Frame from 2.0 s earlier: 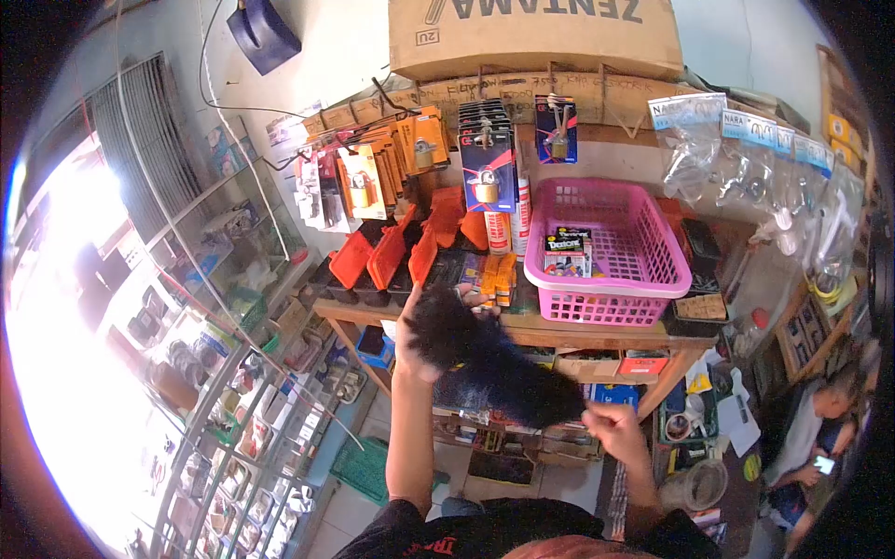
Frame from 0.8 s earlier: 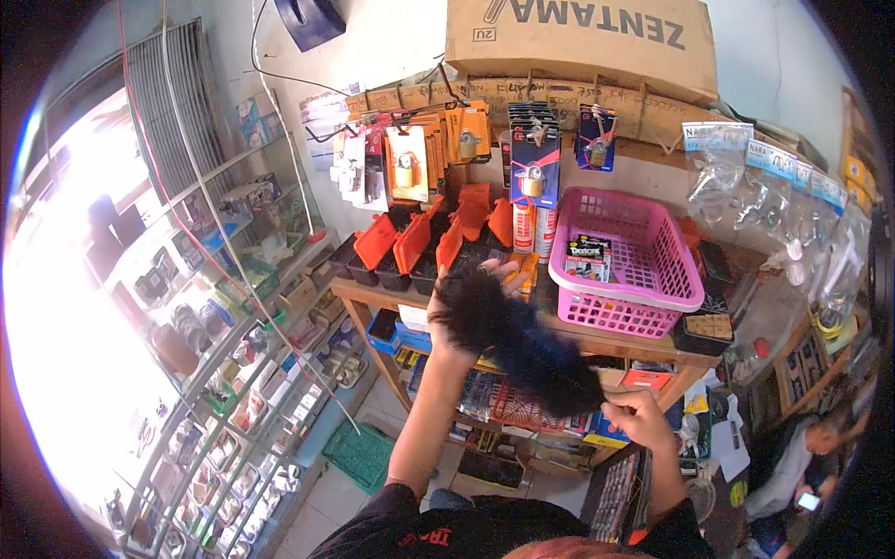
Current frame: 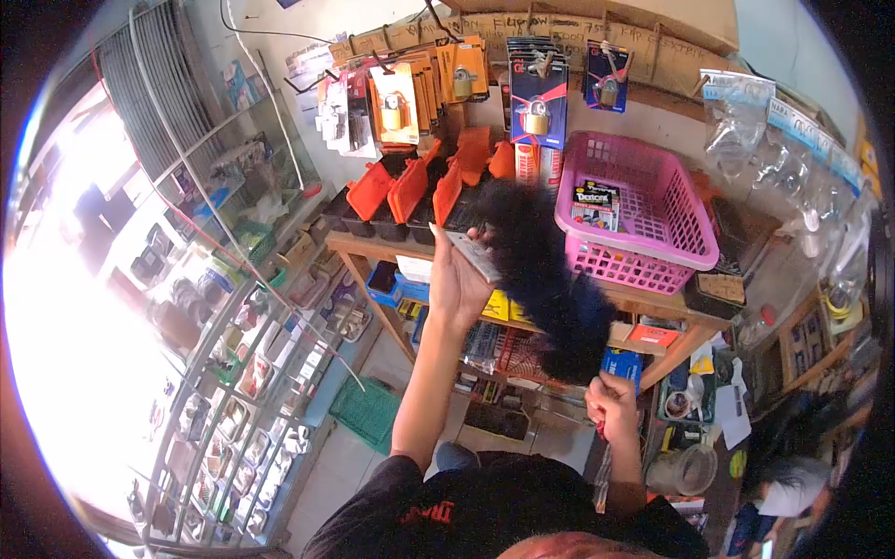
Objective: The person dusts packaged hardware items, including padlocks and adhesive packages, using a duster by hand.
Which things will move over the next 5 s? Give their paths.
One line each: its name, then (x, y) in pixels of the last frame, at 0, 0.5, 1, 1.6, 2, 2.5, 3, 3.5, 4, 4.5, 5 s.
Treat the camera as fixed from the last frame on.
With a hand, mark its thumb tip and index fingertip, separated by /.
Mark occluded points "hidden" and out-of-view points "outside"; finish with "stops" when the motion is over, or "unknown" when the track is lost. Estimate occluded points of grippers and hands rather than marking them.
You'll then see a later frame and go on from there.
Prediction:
black feather duster with pink handle: (557, 293) (559, 304) (588, 281) (591, 290) (561, 327) (688, 241) (672, 206) (651, 207) (660, 214) (667, 213) (690, 220)
purple and yellow padlock package: (473, 254) (485, 285) (527, 293) (531, 291) (531, 289) (531, 287) (533, 283) (528, 281) (525, 280) (524, 281) (572, 300)
left hand: (435, 223)/(478, 209) (475, 266)/(485, 261) (530, 309)/(535, 298) (535, 300)/(537, 294) (527, 298)/(528, 286) (534, 297)/(533, 287) (536, 295)/(534, 281) (531, 291)/(530, 278) (526, 289)/(523, 278) (525, 292)/(522, 281) (566, 312)/(567, 301)
right hand: (592, 384)/(596, 399) (596, 385)/(600, 397) (612, 371)/(608, 374) (613, 379)/(614, 375) (614, 386)/(616, 380) (696, 336)/(710, 295) (691, 228)/(682, 203) (663, 220)/(667, 201) (670, 240)/(667, 230) (700, 236)/(699, 225) (579, 340)/(592, 294)

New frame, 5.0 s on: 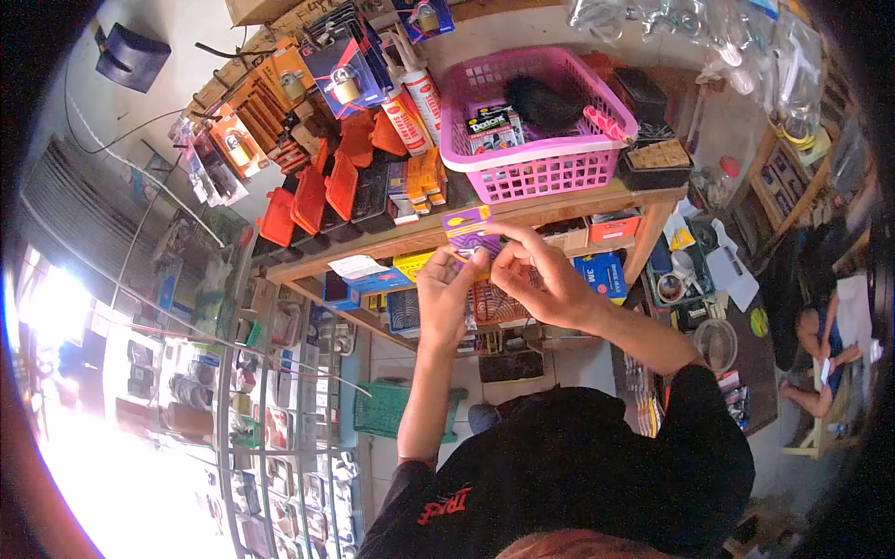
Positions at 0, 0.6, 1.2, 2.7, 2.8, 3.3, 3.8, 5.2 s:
purple and yellow padlock package: (473, 240) (452, 127) (407, 11) (423, 32) (424, 29) (419, 6) stops
left hand: (478, 254)/(476, 241) (428, 133)/(452, 139) (380, 16)/(414, 26) (421, 64)/(445, 81) (423, 59)/(444, 78) (415, 30)/(438, 43) (422, 58)/(445, 69) (489, 34)/(399, 2)
right hand: (495, 278)/(490, 225) (482, 129)/(482, 143) (440, 3)/(437, 25) (449, 29)/(450, 45) (447, 25)/(449, 43) (440, 3)/(441, 17) (438, 45)/(447, 58) (499, 154)/(499, 145)

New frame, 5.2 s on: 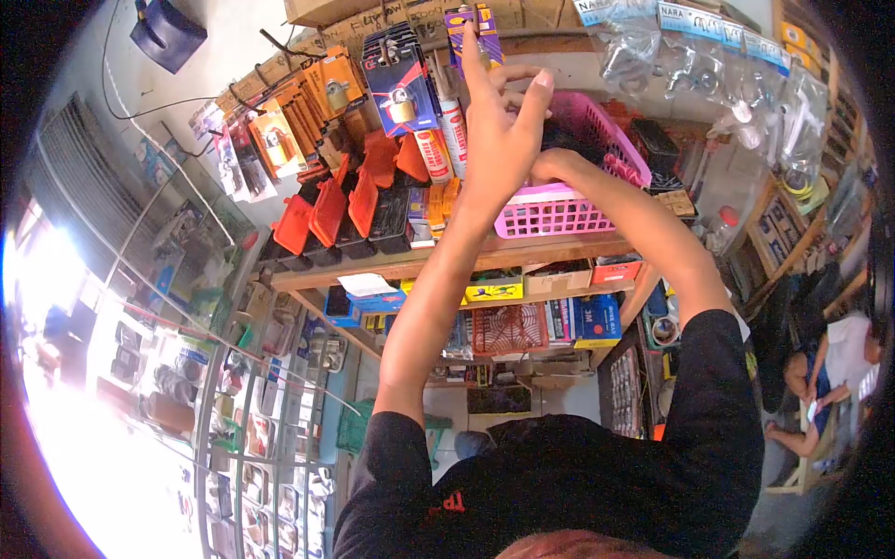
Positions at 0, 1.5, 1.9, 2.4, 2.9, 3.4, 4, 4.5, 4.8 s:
black feather duster with pink handle: (576, 143) (566, 150) (617, 149) (477, 343) (386, 381) (370, 338) (351, 309) (342, 313) (346, 321)
purple and yellow padlock package: hidden (407, 360) (316, 407) (338, 396) (337, 421) hidden hidden hidden hidden
left hand: (546, 83)/(466, 35) (377, 352)/(400, 335) (296, 410)/(313, 384) (310, 392)/(337, 375) (279, 416)/(314, 380) (291, 333)/(326, 313) (302, 317)/(327, 307) (286, 320)/(307, 305) (261, 318)/(293, 302)
right hand: (522, 191)/(522, 182) (614, 153)/(604, 135) (655, 215)/(659, 205) (546, 374)/(541, 362) (461, 378)/(474, 381) (448, 350)/(461, 358) (411, 336)/(423, 347) (394, 328)/(407, 340) (401, 334)/(413, 344)

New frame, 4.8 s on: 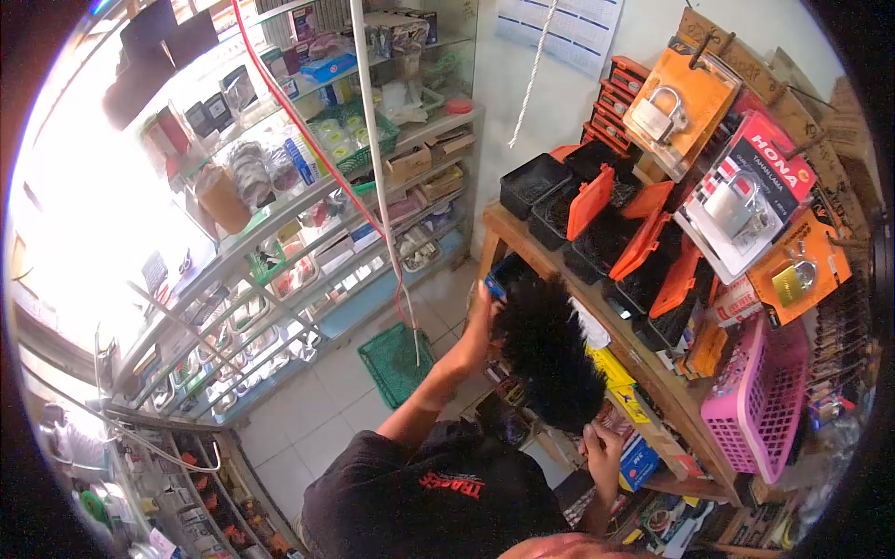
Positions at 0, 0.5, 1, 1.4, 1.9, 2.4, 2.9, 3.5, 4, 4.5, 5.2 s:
black feather duster with pink handle: (551, 361) (526, 362) (521, 354) (516, 355) (524, 357) (546, 349) (569, 339) (587, 356) (632, 369) (603, 389) (595, 387)
purple and yellow padlock package: hidden hidden hidden hidden hidden (469, 326) (485, 327) (532, 329) (584, 331) (613, 312) (601, 310)
left hand: (477, 280)/(517, 283) (455, 312)/(483, 295) (449, 293)/(481, 288) (441, 306)/(467, 283) (427, 282)/(478, 283) (440, 279)/(495, 298) (457, 277)/(520, 302) (521, 261)/(567, 282) (577, 279)/(613, 303) (595, 262)/(644, 293) (570, 257)/(626, 280)
right hand: (588, 427)/(585, 440) (565, 427)/(566, 445) (562, 421)/(563, 435) (564, 419)/(567, 432) (586, 413)/(589, 425) (594, 415)/(593, 427) (604, 418)/(605, 434) (619, 434)/(612, 447) (630, 459)/(623, 468) (631, 469)/(620, 481) (626, 466)/(618, 477)

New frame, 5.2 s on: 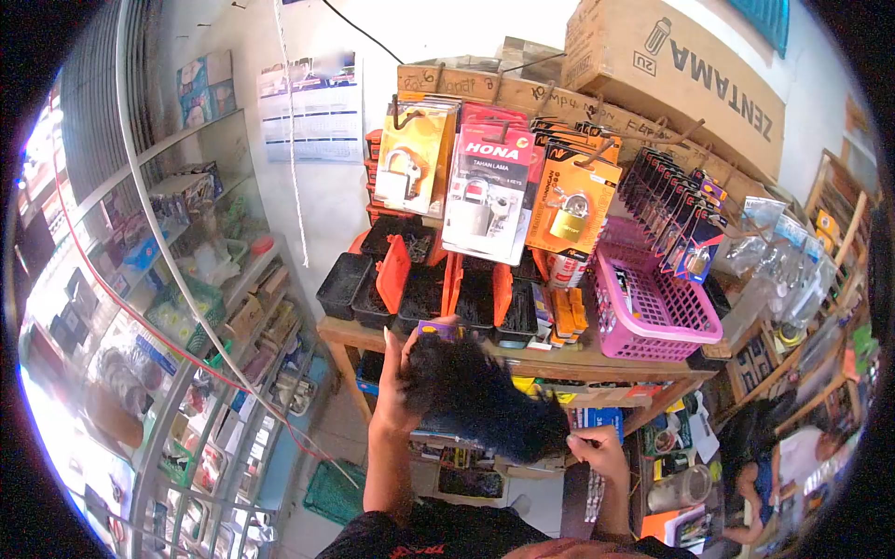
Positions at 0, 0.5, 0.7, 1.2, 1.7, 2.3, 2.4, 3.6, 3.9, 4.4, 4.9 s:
black feather duster with pink handle: (492, 405) (481, 403) (478, 393) (484, 391) (487, 396) (482, 389) (484, 390) (461, 371) (461, 369) (449, 380) (443, 385)
purple and yellow padlock package: (436, 349) (428, 346) hidden hidden hidden (438, 383) (442, 389) hidden hidden hidden hidden
left hand: (385, 328)/(443, 315) (380, 322)/(452, 316) (389, 339)/(443, 323) (387, 338)/(444, 322) (383, 338)/(435, 320) (386, 335)/(451, 337) (421, 350)/(458, 346) (410, 344)/(468, 334) (383, 350)/(455, 337) (387, 356)/(438, 333) (381, 360)/(439, 337)
right hand: (571, 438)/(574, 449) (563, 435)/(570, 451) (554, 435)/(559, 451) (553, 435)/(556, 448) (558, 432)/(561, 444) (548, 448)/(564, 457) (547, 447)/(560, 457) (549, 436)/(548, 442) (553, 433)/(557, 443) (545, 442)/(553, 441) (538, 447)/(538, 459)

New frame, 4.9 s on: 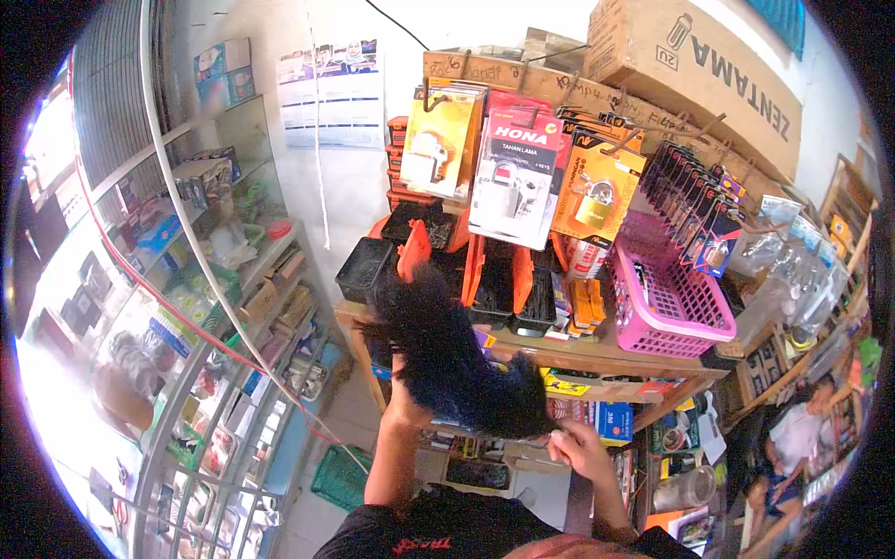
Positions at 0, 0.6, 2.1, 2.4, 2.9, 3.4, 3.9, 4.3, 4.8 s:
black feather duster with pink handle: (461, 370) (472, 364) (463, 388) (463, 413) (468, 430) (470, 422) (470, 420) (466, 389) (467, 414)
purple and yellow padlock package: hidden hidden (364, 356) (345, 359) (348, 366) (364, 359) (364, 356) (371, 359) (372, 352)
left hand: (403, 342)/(461, 320) (401, 344)/(441, 329) (325, 355)/(379, 324) (304, 363)/(364, 328) (308, 360)/(364, 329) (324, 359)/(389, 331) (323, 358)/(379, 330) (336, 358)/(380, 331) (339, 347)/(394, 324)
right hand: (553, 436)/(553, 449) (542, 441)/(540, 444) (516, 463)/(520, 468) (516, 479)/(526, 489) (514, 487)/(514, 485) (513, 479)/(519, 484) (516, 479)/(518, 476) (506, 473)/(508, 469) (505, 471)/(514, 479)

